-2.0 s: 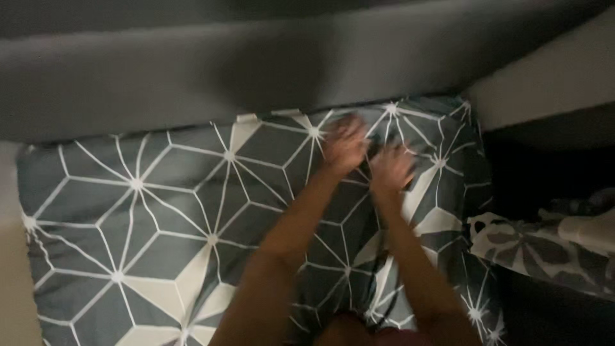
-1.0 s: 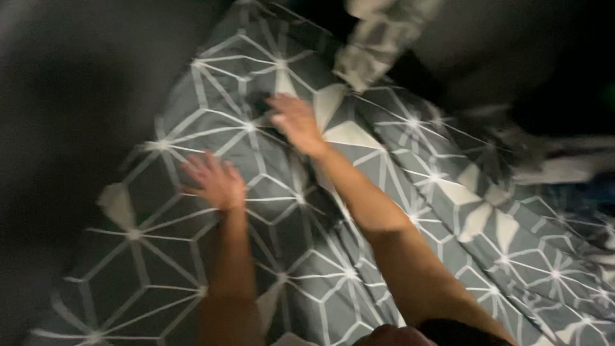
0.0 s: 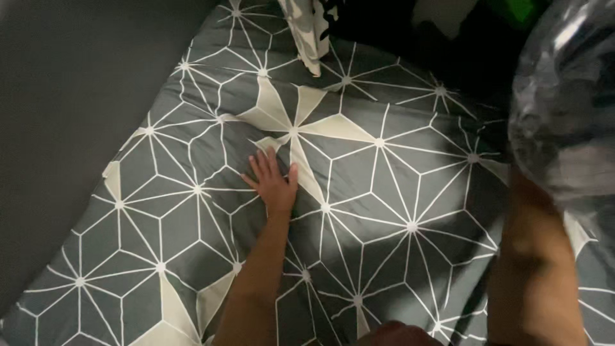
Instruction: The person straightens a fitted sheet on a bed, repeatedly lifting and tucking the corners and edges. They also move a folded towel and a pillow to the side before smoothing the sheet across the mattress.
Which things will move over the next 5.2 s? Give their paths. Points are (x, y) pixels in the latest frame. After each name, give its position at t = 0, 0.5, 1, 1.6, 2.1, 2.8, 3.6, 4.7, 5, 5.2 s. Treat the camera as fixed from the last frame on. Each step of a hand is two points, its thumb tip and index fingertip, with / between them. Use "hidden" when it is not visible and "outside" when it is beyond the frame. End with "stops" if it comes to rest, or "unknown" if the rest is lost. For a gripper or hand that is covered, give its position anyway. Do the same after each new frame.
grey fitted sheet with white geometric pattern: (317, 211) (289, 189) (267, 196) (289, 173) (288, 173) (289, 174) (259, 195) (249, 199) (251, 188) (251, 195)
left hand: (295, 164)/(269, 149) (302, 165)/(278, 148) (300, 154)/(285, 139) (252, 9)/(246, 3) unknown
right hand: (491, 121)/(507, 112) (347, 80)/(352, 64) (302, 127)/(315, 101) (300, 125)/(313, 98) (304, 130)/(316, 103) (309, 136)/(320, 107) (312, 123)/(322, 99) (297, 12)/(305, 4) (229, 92)/(222, 75) (217, 95)/(211, 72)

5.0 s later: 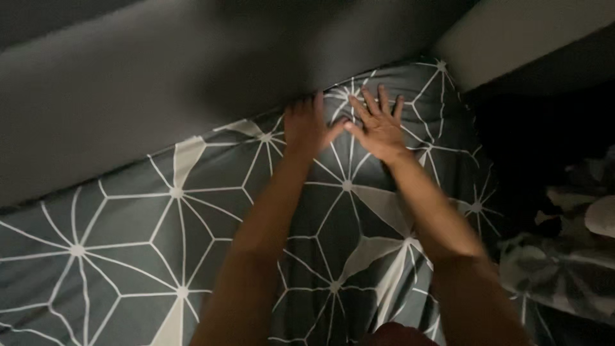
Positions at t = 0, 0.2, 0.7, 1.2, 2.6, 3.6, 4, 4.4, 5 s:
grey fitted sheet with white geometric pattern: (307, 235) (303, 241) (272, 264) (256, 274) (220, 278) (272, 297) (300, 292) (305, 329) outside
left hand: (347, 125)/(318, 93) (348, 108)/(319, 109) (227, 159)/(208, 137) (182, 166)/(173, 152) (58, 200)/(46, 196) (177, 263)/(148, 243) (185, 272)/(165, 251) outside/(221, 322) (215, 345)/(188, 321)
right hand: (354, 124)/(359, 99) (343, 123)/(353, 92) (348, 108)/(361, 75) (228, 170)/(236, 138) (146, 215)/(155, 181) (247, 236)/(266, 209) (247, 245)/(264, 217) (223, 239)/(244, 209) outside/(458, 343)

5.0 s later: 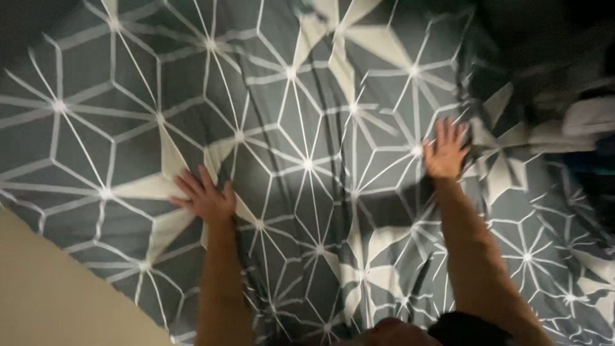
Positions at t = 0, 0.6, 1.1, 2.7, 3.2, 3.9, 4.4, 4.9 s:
grey fitted sheet with white geometric pattern: (322, 173) (320, 191) (372, 216) (355, 199) (376, 194) (415, 209) (453, 215) (395, 192)
left hand: (229, 173)/(196, 156) (223, 173)/(192, 156) (361, 218)/(349, 195) (426, 218)/(418, 196) (427, 220)/(417, 199) (486, 181)/(490, 171) outside (484, 166)/(482, 135)
right hand: (422, 138)/(439, 114) (404, 192)/(429, 176) (395, 185)/(422, 170) (570, 218)/(580, 220) (531, 147)/(553, 136) (519, 191)/(552, 179) (542, 187)/(585, 177) (557, 162)/(570, 156)

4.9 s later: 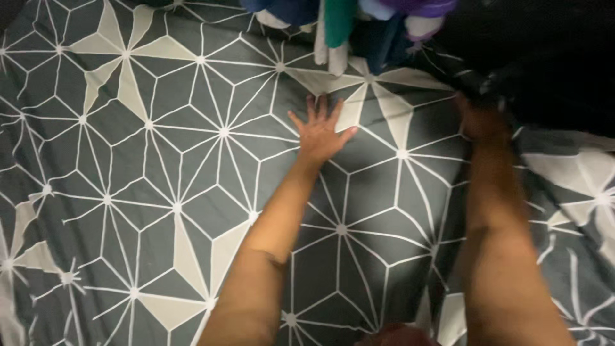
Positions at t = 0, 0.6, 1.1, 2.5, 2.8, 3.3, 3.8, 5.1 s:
grey fitted sheet with white geometric pattern: (283, 192) (240, 188) (262, 168) (341, 288) (355, 313) (330, 312) (266, 329) (201, 288)
left hand: (357, 129)/(340, 98) (361, 126)/(347, 95) (305, 13)/outside (347, 262)/(333, 228) (349, 265)/(334, 229) (305, 343)/(292, 310) (238, 338)/(226, 302) outside
right hand: (456, 94)/(480, 83) (370, 124)/(387, 105) (346, 128)/(368, 100) (429, 322)/(471, 311) (426, 326)/(468, 315) (422, 315)/(459, 295) outside/(240, 329) outside/(225, 318)

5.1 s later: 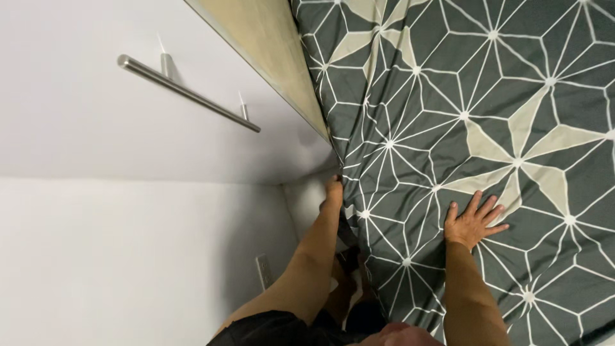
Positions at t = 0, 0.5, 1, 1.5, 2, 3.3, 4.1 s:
grey fitted sheet with white geometric pattern: (471, 154) (470, 171) (470, 193) (483, 211) (482, 168) (418, 101) (436, 87)
left hand: (344, 177)/(340, 180) (332, 172)/(329, 165) (370, 183)/(353, 156) (372, 185)/(355, 157) (340, 164)/(333, 153) (351, 178)/(347, 180) (377, 149)/(378, 152)
right hand: (451, 199)/(482, 186) (455, 202)/(487, 190) (457, 201)/(487, 190) (459, 204)/(489, 192) (465, 194)/(490, 182) (309, 50)/(313, 52) (329, 22)/(336, 16)

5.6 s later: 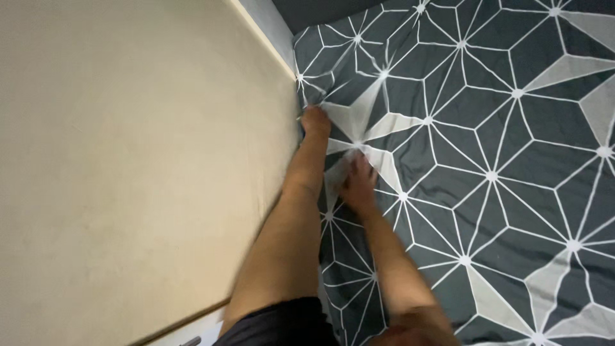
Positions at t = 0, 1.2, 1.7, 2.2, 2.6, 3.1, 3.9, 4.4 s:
grey fitted sheet with white geometric pattern: (461, 168) (471, 162) (466, 155) (451, 143) (453, 142) (451, 145) (506, 231) (498, 298)
left hand: (323, 101)/(316, 97) (312, 69)/(306, 69) (320, 74)/(293, 71) (309, 63)/(298, 62) (308, 52)/(290, 50) (320, 53)/(295, 57) (401, 158)/(386, 135) (409, 186)/(394, 158)
right hand: (332, 182)/(348, 150) (329, 194)/(342, 167) (336, 193)/(345, 171) (333, 154)/(344, 131) (335, 155)/(346, 132) (331, 147)/(343, 122) (453, 213)/(484, 198) (459, 219)/(497, 202)

